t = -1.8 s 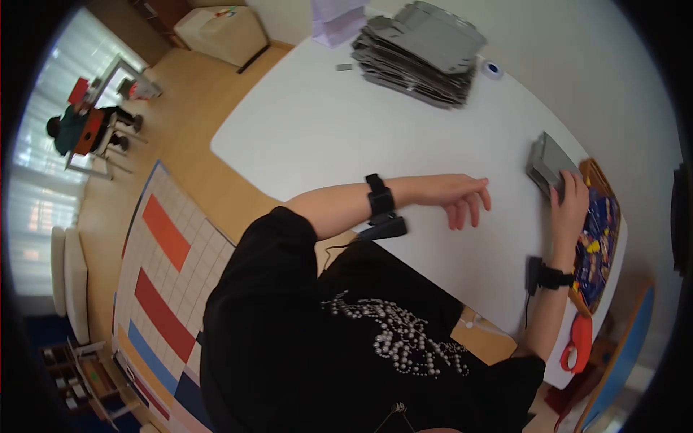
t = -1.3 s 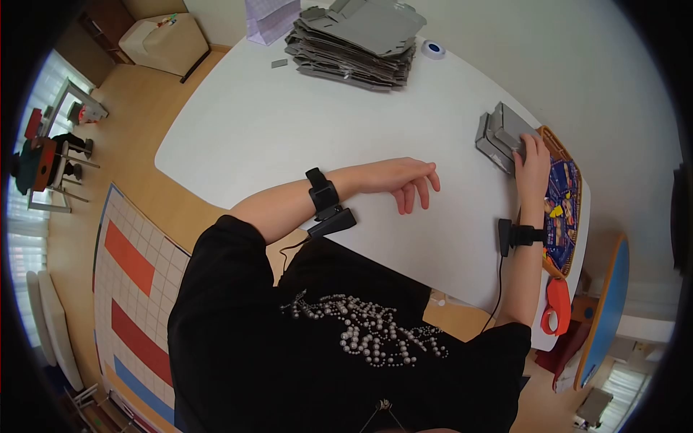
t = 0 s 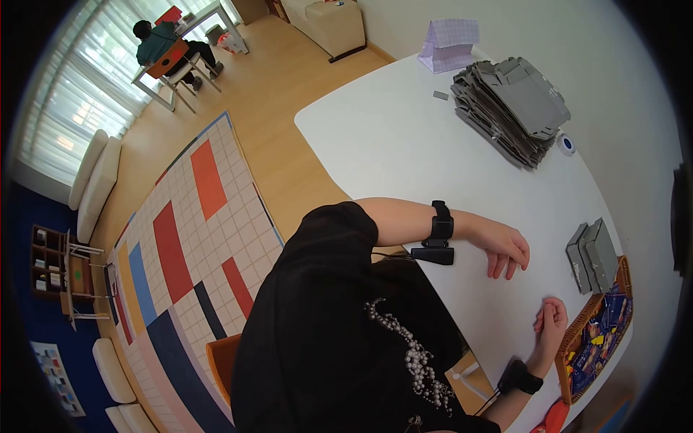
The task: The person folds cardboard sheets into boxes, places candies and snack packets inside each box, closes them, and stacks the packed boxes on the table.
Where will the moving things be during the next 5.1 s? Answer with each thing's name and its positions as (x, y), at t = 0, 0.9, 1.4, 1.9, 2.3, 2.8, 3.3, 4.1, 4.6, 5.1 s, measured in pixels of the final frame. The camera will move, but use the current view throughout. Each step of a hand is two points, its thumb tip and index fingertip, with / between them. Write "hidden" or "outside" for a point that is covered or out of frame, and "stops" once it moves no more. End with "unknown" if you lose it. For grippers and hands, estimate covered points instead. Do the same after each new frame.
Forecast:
gray foldable cardboard box sheet: (531, 97) (531, 97) (529, 93) (554, 219) (520, 278) stops
left hand: (525, 262)/(519, 270) (556, 132)/(557, 131) (520, 118)/(528, 116) (537, 272)/(554, 277) (519, 299)/(530, 290) (312, 268)/(313, 265) (314, 271)/(315, 268) (335, 278)/(335, 274) (403, 274)/(408, 272) (399, 257)/(406, 250)
right hand: (548, 303)/(546, 301) (542, 310)/(541, 307) (542, 312)/(541, 307) (542, 311)/(541, 307) (541, 310)/(539, 305) (542, 306)/(539, 303) (547, 302)/(543, 299) (549, 304)/(545, 301) (547, 309)/(545, 304) (461, 360)/(463, 358)

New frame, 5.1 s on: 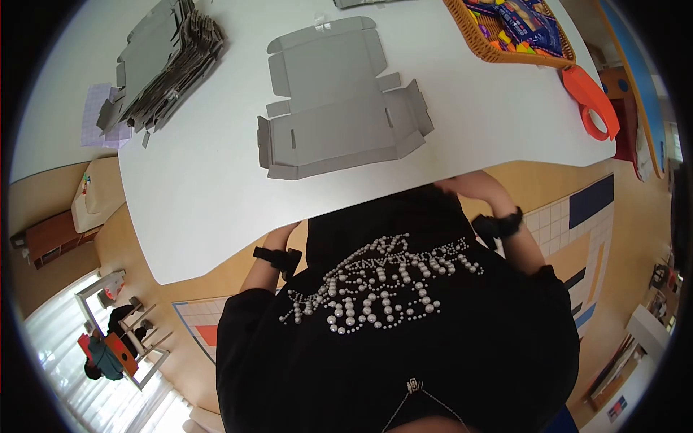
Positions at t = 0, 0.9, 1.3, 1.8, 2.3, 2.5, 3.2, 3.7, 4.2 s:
left hand: (301, 209)/(298, 199) (308, 188)/(306, 182) (320, 226)/(314, 203) (333, 223)/(331, 201) (338, 218)/(336, 199) (334, 221)/(334, 200) (351, 229)/(353, 205) (325, 242)/(330, 242) (320, 213)/(325, 213)
right hand: (436, 189)/(436, 182) (419, 158)/(418, 154) (399, 182)/(397, 177) (381, 185)/(377, 179) (370, 129)/(364, 135) (365, 115)/(359, 119) (407, 149)/(406, 149) (437, 195)/(439, 189) (441, 153)/(441, 142)

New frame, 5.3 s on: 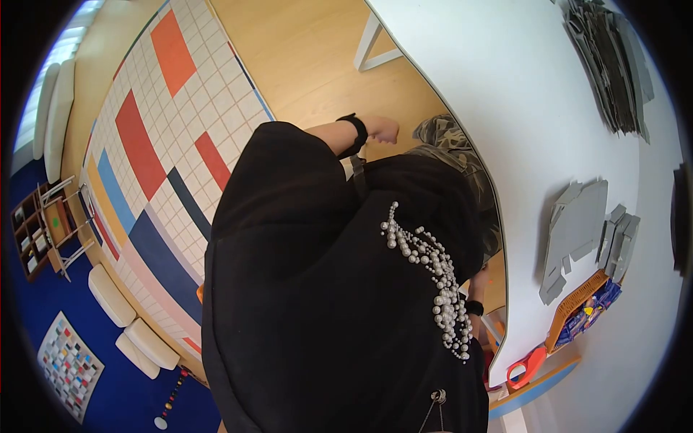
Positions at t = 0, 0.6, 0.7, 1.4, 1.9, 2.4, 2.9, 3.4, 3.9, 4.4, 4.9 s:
orange and purple wrapped candies: hidden hidden hidden hidden hidden hidden hidden hidden (565, 321) (568, 327) (561, 258)
left hand: (392, 143)/(387, 144) (433, 150)/(426, 145) (435, 149)/(427, 143) (457, 239)/(453, 226) (594, 221)/(579, 211) (574, 205)/(577, 199) (573, 208)/(590, 209) (572, 205)/(588, 209) (570, 196)/(586, 203) (571, 198)/(587, 204) (574, 209)/(585, 209)
right hand: (473, 259)/(478, 257) (473, 259)/(481, 257) (474, 257)/(480, 256) (477, 268)/(484, 264) (479, 282)/(483, 275) (542, 313)/(558, 301) (573, 321)/(584, 314) (568, 317)/(569, 312) (557, 325)/(567, 316) (563, 326)/(570, 324) (558, 267)/(570, 260)

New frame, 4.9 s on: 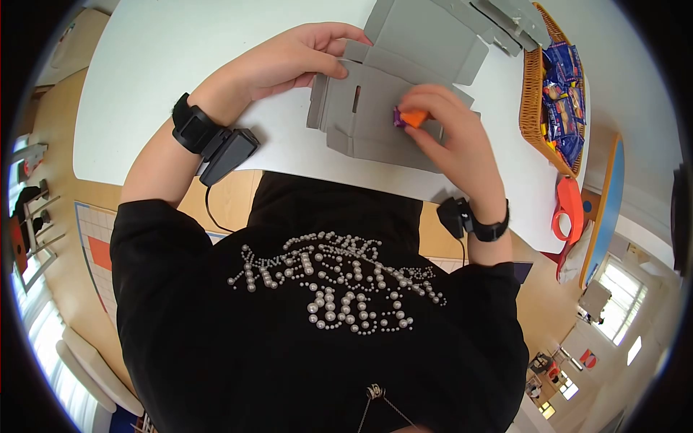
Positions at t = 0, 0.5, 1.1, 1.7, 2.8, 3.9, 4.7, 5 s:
blue biscuit snack packet: (562, 119) (562, 119) (561, 119) (413, 114) (411, 110) (404, 83) (397, 86) (398, 88)
left hand: (340, 72)/(370, 45) (350, 62)/(364, 52) (349, 67)/(366, 55) (347, 68)/(366, 51) (340, 56)/(371, 44) (358, 51)/(371, 25) (352, 64)/(368, 33) (331, 69)/(357, 32)
right hand: (415, 131)/(410, 110) (488, 123)/(496, 90) (560, 124)/(569, 102) (445, 121)/(437, 106) (413, 152)/(413, 120) (403, 120)/(407, 91) (398, 121)/(398, 91) (397, 126)/(397, 93)

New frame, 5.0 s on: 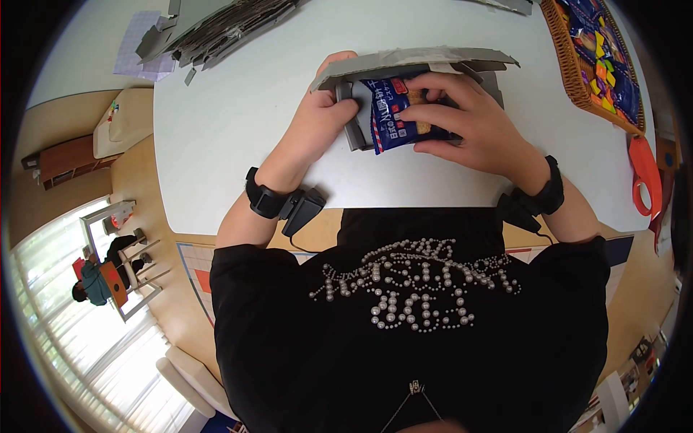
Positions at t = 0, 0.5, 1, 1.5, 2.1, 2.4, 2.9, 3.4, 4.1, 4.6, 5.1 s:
gray foldable cardboard box sheet: (418, 97) (413, 90) (399, 74) (385, 67) (384, 76) (381, 72) (378, 71) (384, 76) (381, 64) (385, 66) (379, 61)
blue biscuit snack packet: (408, 111) (403, 108) (360, 85) stops
left hand: (352, 108)/(360, 64) (362, 93)/(364, 57) (345, 69)/(353, 54) (333, 65)/(341, 51) (336, 66)/(344, 51) (334, 66)/(339, 48) (330, 63)/(344, 47) (326, 60)/(348, 51) (312, 52)/(345, 46) (317, 57)/(343, 43) (308, 54)/(341, 40)
right hand: (424, 145)/(408, 117) (427, 149)/(407, 118) (488, 92)/(488, 68) (459, 118)/(452, 92) (441, 143)/(454, 111) (444, 125)/(454, 96) (443, 131)/(446, 101) (436, 158)/(437, 129) (443, 120)/(458, 54) (451, 104)/(451, 28) (450, 110)/(454, 22)

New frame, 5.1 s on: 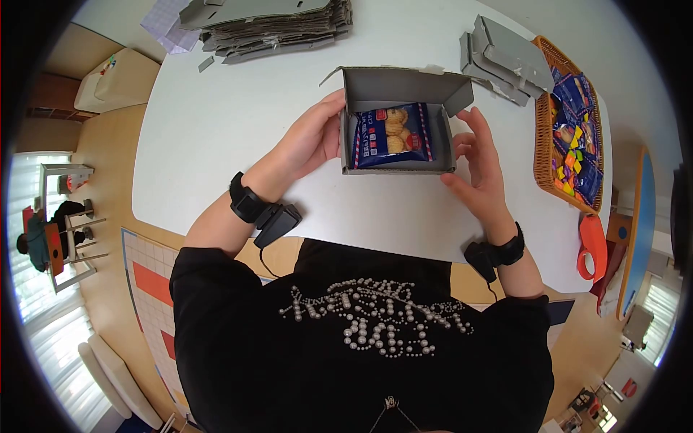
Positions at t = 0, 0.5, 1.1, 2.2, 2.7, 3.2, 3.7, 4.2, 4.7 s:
gray foldable cardboard box sheet: (398, 122) (398, 123) (402, 122) (403, 135) (407, 154) (406, 152) (407, 136) (415, 130) (409, 135)
left hand: (342, 94)/(370, 91) (343, 108)/(371, 94) (342, 109)/(368, 91) (346, 114)/(372, 102) (357, 127)/(383, 114) (351, 126)/(378, 111) (340, 100)/(367, 105) (350, 102)/(376, 108) (350, 112)/(359, 88)
right hand: (442, 178)/(470, 109) (439, 177)/(452, 119) (443, 167)/(442, 142) (445, 168)/(453, 123) (452, 155)/(472, 120) (450, 156)/(459, 117) (439, 179)/(451, 126) (449, 159)/(455, 130) (444, 156)/(443, 140)

